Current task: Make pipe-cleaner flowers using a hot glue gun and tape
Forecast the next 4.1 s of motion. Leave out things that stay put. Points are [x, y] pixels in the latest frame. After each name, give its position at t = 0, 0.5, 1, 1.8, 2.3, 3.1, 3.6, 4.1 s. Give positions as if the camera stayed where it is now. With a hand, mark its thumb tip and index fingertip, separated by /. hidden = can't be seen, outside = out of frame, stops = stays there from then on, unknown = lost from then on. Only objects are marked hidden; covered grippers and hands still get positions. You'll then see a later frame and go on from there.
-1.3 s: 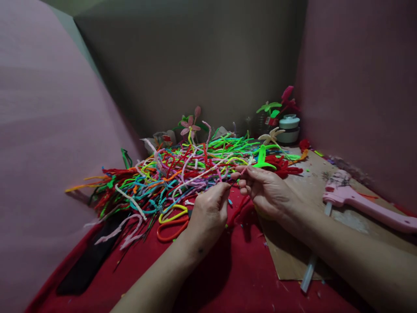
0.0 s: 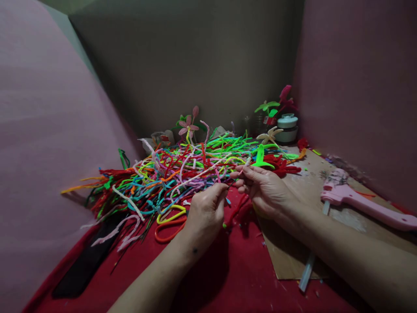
left hand: [225, 193]/[231, 194] [226, 193]/[232, 193] [226, 193]/[233, 194] [224, 199]/[232, 201] [228, 194]/[234, 197] [228, 197]/[233, 201] [234, 190]/[235, 197] [229, 196]/[233, 202]

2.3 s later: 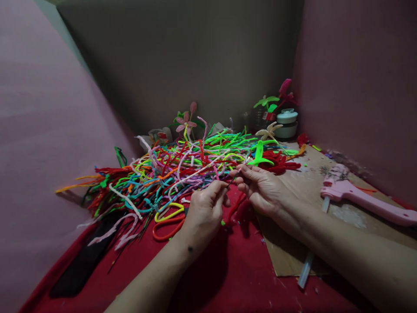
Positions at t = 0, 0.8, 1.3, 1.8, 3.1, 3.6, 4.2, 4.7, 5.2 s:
right hand: [238, 166]/[241, 168] [236, 169]/[239, 170] [237, 166]/[241, 169] [236, 167]/[239, 171] [237, 166]/[240, 168] [236, 168]/[238, 171] [234, 174]/[235, 176] [234, 176]/[233, 176] [238, 168]/[235, 171]

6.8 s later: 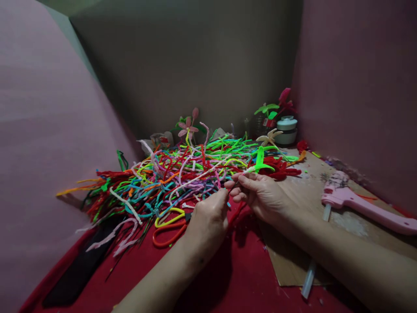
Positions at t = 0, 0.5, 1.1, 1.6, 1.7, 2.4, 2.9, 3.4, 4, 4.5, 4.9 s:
left hand: [225, 203]/[233, 205] [235, 196]/[234, 205] [236, 197]/[236, 205] [229, 192]/[232, 197] [230, 193]/[232, 198] [229, 189]/[228, 192] [233, 189]/[232, 185] [231, 190]/[232, 188] [232, 192]/[233, 189] [231, 194]/[232, 196] [237, 191]/[236, 194]
right hand: [236, 178]/[235, 179] [235, 179]/[234, 179] [239, 175]/[238, 176] [236, 180]/[232, 176] [234, 183]/[231, 178] [232, 187]/[232, 186] [230, 189]/[232, 190] [232, 187]/[228, 190] [234, 183]/[234, 186] [232, 185]/[234, 190] [232, 186]/[235, 189]

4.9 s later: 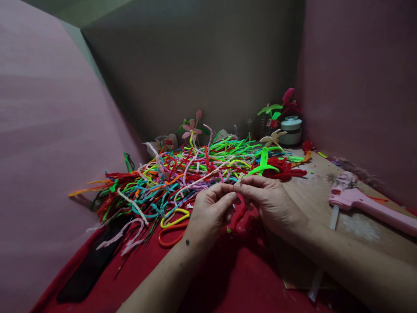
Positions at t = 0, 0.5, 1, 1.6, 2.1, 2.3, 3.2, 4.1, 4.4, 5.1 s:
thin wire stem with white stamens: [236, 187] [234, 185] [234, 186] [236, 187] [236, 187] [230, 185] [215, 188] [215, 195] [211, 196] [223, 189]
small yellowish tape roll: hidden hidden hidden hidden hidden [260, 214] [250, 197] [238, 195] hidden hidden
left hand: [241, 192]/[240, 194] [236, 193]/[236, 195] [236, 193]/[235, 195] [238, 193]/[238, 195] [237, 191]/[238, 194] [232, 189]/[232, 190] [219, 184]/[223, 183] [219, 185]/[222, 183] [218, 182]/[219, 184] [225, 188]/[230, 191]
right hand: [236, 187]/[239, 190] [238, 185]/[239, 183] [239, 185]/[239, 186] [236, 187]/[240, 190] [236, 187]/[240, 191] [240, 178]/[238, 176] [249, 201]/[242, 172] [231, 198]/[219, 182] [228, 195]/[222, 200] [229, 191]/[229, 201]

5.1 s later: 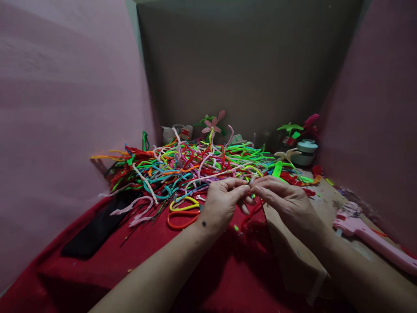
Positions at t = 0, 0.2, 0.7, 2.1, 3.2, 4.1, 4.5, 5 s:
thin wire stem with white stamens: [250, 187] [252, 187] [254, 186] [259, 191] [264, 193] stops
small yellowish tape roll: hidden hidden hidden [263, 200] [272, 206] stops
left hand: [251, 186]/[254, 190] [252, 188]/[255, 190] [256, 188]/[256, 191] [261, 196]/[258, 207] [265, 196]/[260, 209] [260, 198]/[261, 199] [264, 195]/[262, 205] [263, 194]/[262, 210]
right hand: [257, 190]/[254, 198] [255, 189]/[254, 197] [256, 186]/[253, 194] [262, 197]/[260, 197] [268, 198]/[262, 197] [265, 192]/[263, 189] [265, 192]/[259, 189] [266, 192]/[259, 188]

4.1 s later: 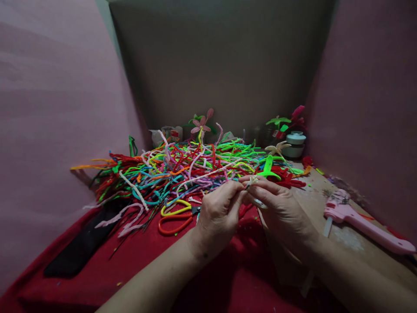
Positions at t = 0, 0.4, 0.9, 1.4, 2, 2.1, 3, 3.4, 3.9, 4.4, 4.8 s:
left hand: [247, 195]/[249, 196] [250, 192]/[249, 203] [250, 191]/[249, 208] [251, 195]/[253, 204] [250, 191]/[250, 205] [251, 192]/[251, 204] [247, 191]/[246, 200] [249, 189]/[247, 199] [250, 193]/[251, 202] [252, 198]/[249, 205] [252, 195]/[253, 208]

